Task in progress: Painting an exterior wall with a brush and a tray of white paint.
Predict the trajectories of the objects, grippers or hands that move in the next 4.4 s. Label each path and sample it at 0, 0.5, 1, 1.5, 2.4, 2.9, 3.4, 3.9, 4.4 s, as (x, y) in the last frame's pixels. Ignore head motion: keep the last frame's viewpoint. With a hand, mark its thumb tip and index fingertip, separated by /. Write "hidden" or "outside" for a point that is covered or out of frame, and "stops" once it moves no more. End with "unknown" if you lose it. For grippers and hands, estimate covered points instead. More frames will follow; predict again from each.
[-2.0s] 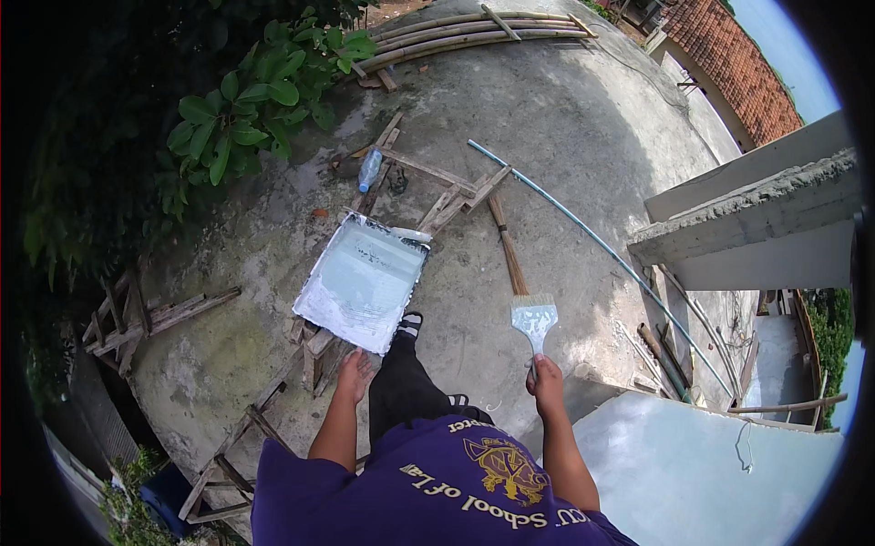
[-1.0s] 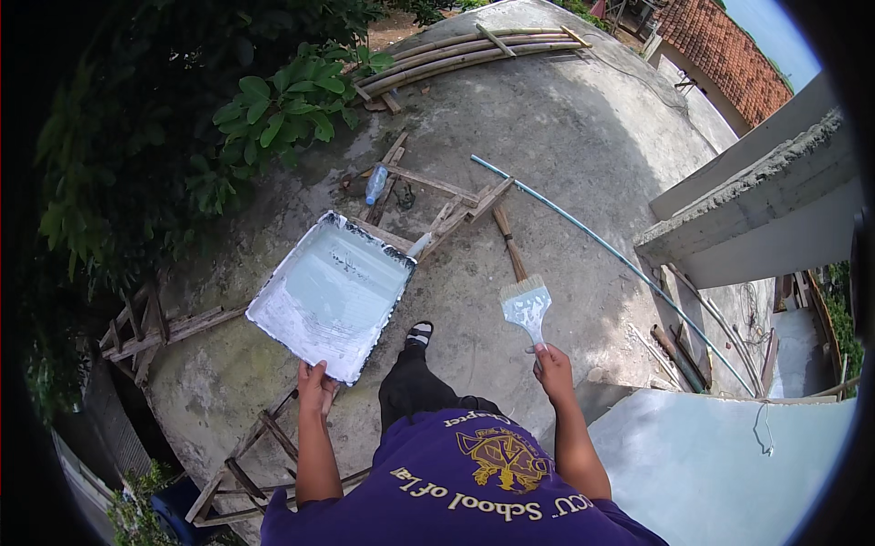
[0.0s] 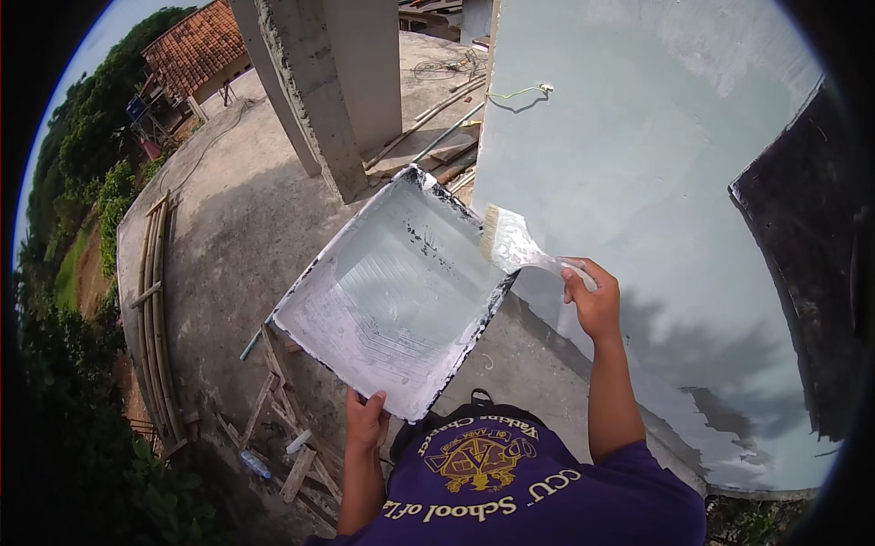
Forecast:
paint tray with white paint: (396, 293) (469, 323) (480, 336) (498, 322) (649, 380) (671, 421) (702, 433) (711, 444) (714, 454)
wide white paintbrush: (518, 246) (575, 311) (574, 346) (602, 344) (687, 449) (690, 481) (723, 483) (722, 489) (719, 493)
left hand: (381, 394)/(369, 369) (388, 373)/(395, 342) (386, 373)/(402, 342) (399, 367)/(413, 334) (580, 373)/(599, 351) (632, 391)/(650, 380) (680, 393)/(692, 392) (697, 403)/(706, 404) (702, 423)/(710, 419)
right hand: (567, 271)/(560, 266) (590, 341)/(594, 335) (586, 370)/(592, 365) (610, 368)/(613, 366) (681, 469)/(682, 467) (683, 496)/(682, 496) (719, 487)/(714, 491) (718, 498)/(714, 500) (713, 503)/(710, 503)

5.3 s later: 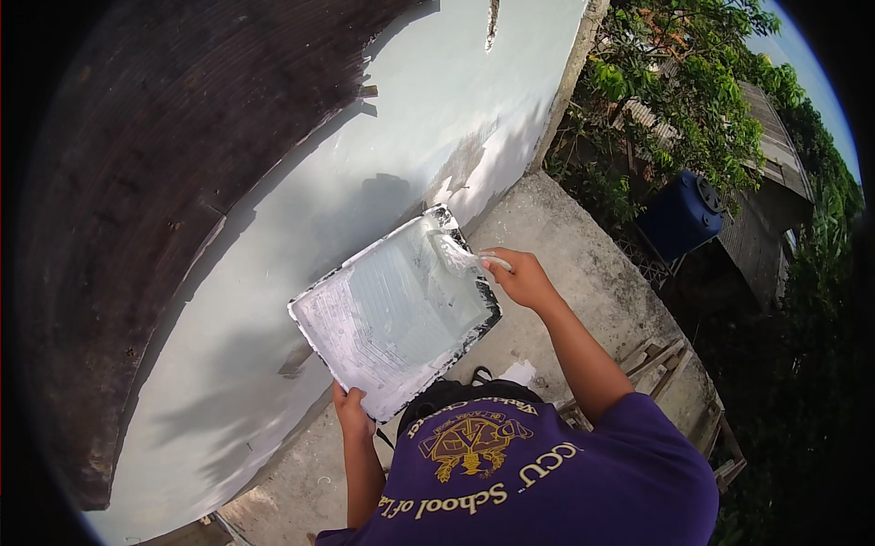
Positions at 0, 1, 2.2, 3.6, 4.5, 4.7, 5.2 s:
paint tray with white paint: (396, 311) (430, 260) (455, 259) (482, 329) (480, 318) stops
wide white paintbrush: (462, 255) (479, 194) (513, 157) (495, 144) (485, 176) (488, 160) (477, 158)
left hand: (363, 394)/(351, 363) (424, 346)/(401, 324) (484, 340)/(456, 329) (568, 354)/(537, 363) stops
right hand: (488, 265)/(485, 258) (505, 186)/(503, 191) (536, 167)/(539, 176) (511, 153)/(517, 165) (496, 182)/(498, 195) (503, 168)/(506, 182) (495, 170)/(497, 180)

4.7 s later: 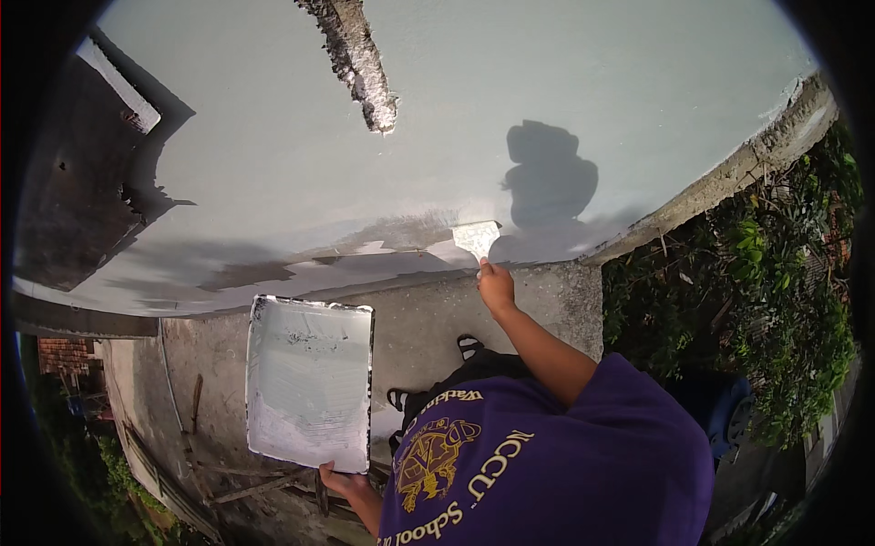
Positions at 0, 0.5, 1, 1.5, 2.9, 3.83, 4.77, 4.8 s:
wide white paintbrush: (477, 240) (463, 230) (458, 251) (462, 270) (443, 253) (450, 275) (444, 231) (442, 236)
left hand: (329, 463)/(322, 441) (327, 463)/(320, 442) (328, 466)/(320, 445) (328, 471)/(320, 450) (336, 479)/(329, 458) (331, 464)/(325, 444) (344, 465)/(336, 447) (345, 464)/(337, 447)
right hand: (483, 262)/(478, 277) (469, 259)/(468, 269) (458, 264)/(451, 279) (470, 285)/(468, 298) (445, 265)/(440, 279) (455, 284)/(457, 296) (446, 261)/(445, 273) (449, 263)/(448, 275)

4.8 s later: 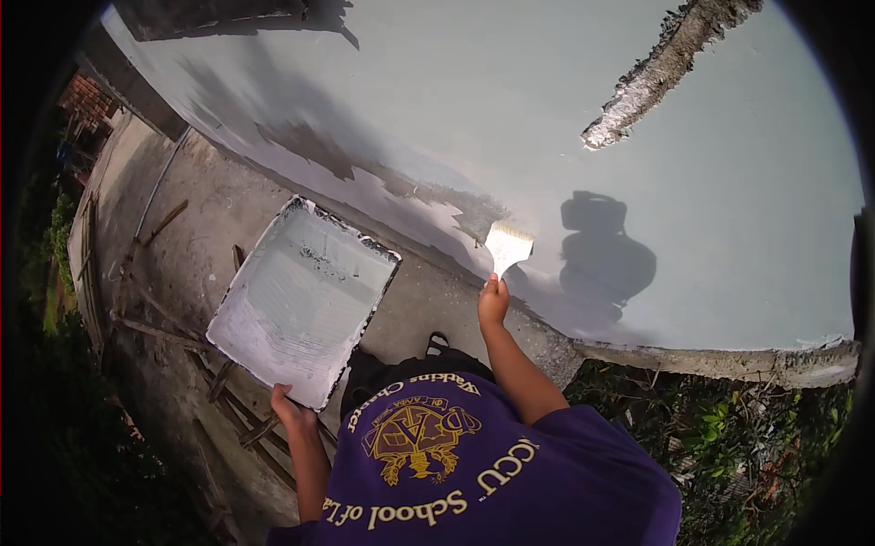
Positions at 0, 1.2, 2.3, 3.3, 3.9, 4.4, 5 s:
paint tray with white paint: (304, 303) (294, 313) (298, 316) (307, 301) (292, 270) (302, 272) (295, 275)
wide white paintbrush: (507, 248) (492, 251) (478, 262) (497, 225) (484, 266) (536, 240) (503, 246)
left hand: (287, 386)/(287, 364) (292, 396)/(282, 373) (296, 400)/(285, 376) (284, 381)/(284, 355) (253, 341)/(261, 317) stops
right hand: (497, 274)/(488, 282) (492, 255)/(485, 264) (473, 273)/(465, 285) (483, 253)/(469, 265) (478, 279)/(465, 293) (517, 275)/(498, 286) (503, 262)/(489, 279)

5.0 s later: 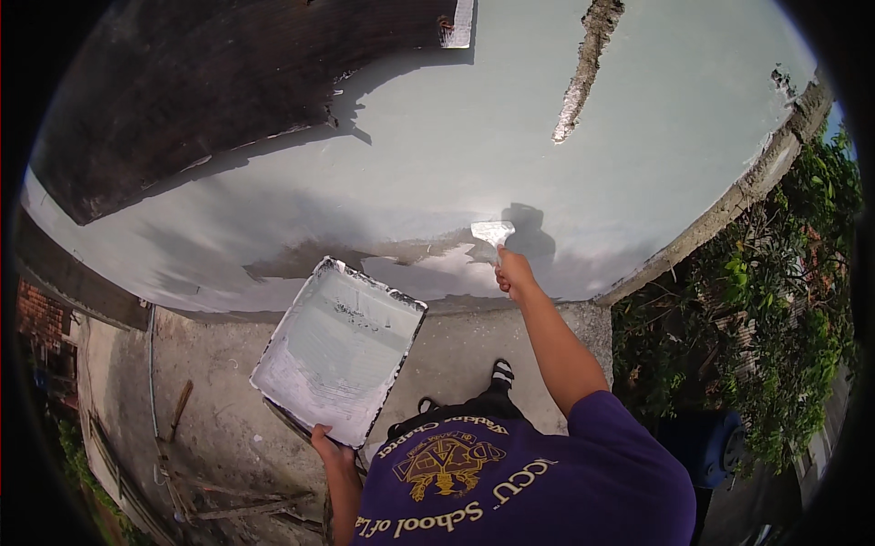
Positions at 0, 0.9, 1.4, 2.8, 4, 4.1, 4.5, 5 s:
paint tray with white paint: (338, 351) (354, 339) (350, 335) (353, 332) (348, 334) (348, 334) (357, 331) (362, 335)
wide white paintbrush: (494, 235) (382, 257) (377, 258) (404, 274) (375, 285) (377, 304) (367, 276) (371, 269)
right hand: (501, 247)/(498, 266) (400, 268)/(410, 265) (395, 256)/(404, 251) (423, 281)/(429, 274) (401, 291)/(404, 283) (407, 305)/(407, 297) (395, 282)/(396, 274) (399, 270)/(397, 263)

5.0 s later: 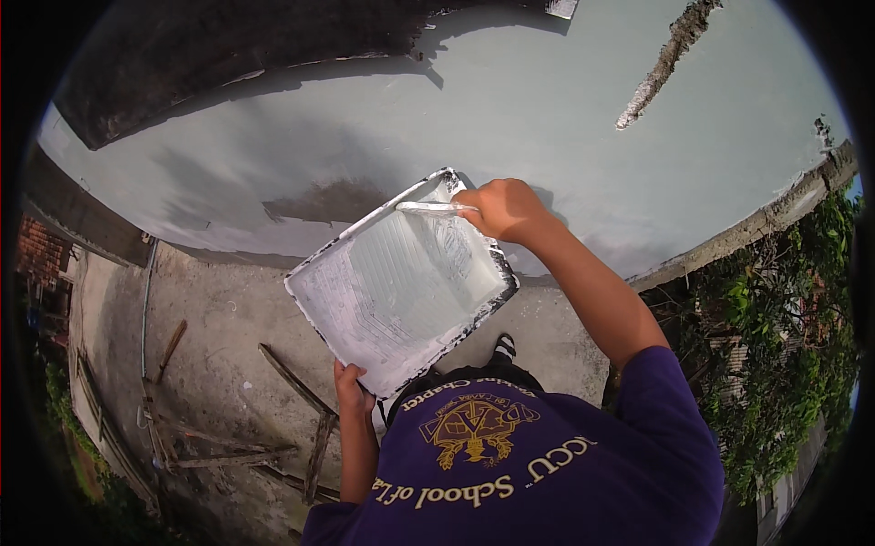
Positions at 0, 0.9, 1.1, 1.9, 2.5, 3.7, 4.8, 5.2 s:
paint tray with white paint: (402, 281) (384, 279) (386, 280) (333, 304) (307, 304) (307, 296) (299, 307) (301, 304)
wide white paintbrush: (435, 209) (458, 280) (467, 269) (539, 245) (509, 239) (497, 244) (497, 247) (517, 237)
left hand: (362, 371)/(356, 337) (360, 373)/(354, 342) (360, 371)/(352, 340) (326, 379)/(323, 356) (307, 383)/(300, 362) (300, 373)/(295, 352) (292, 385)/(286, 365) (294, 381)/(289, 362)
right hand: (466, 214)/(462, 207) (492, 277)/(487, 273) (502, 261)/(493, 254) (543, 274)/(536, 276) (512, 259)/(507, 266) (499, 259)/(493, 271) (503, 264)/(498, 277) (518, 259)/(507, 273)

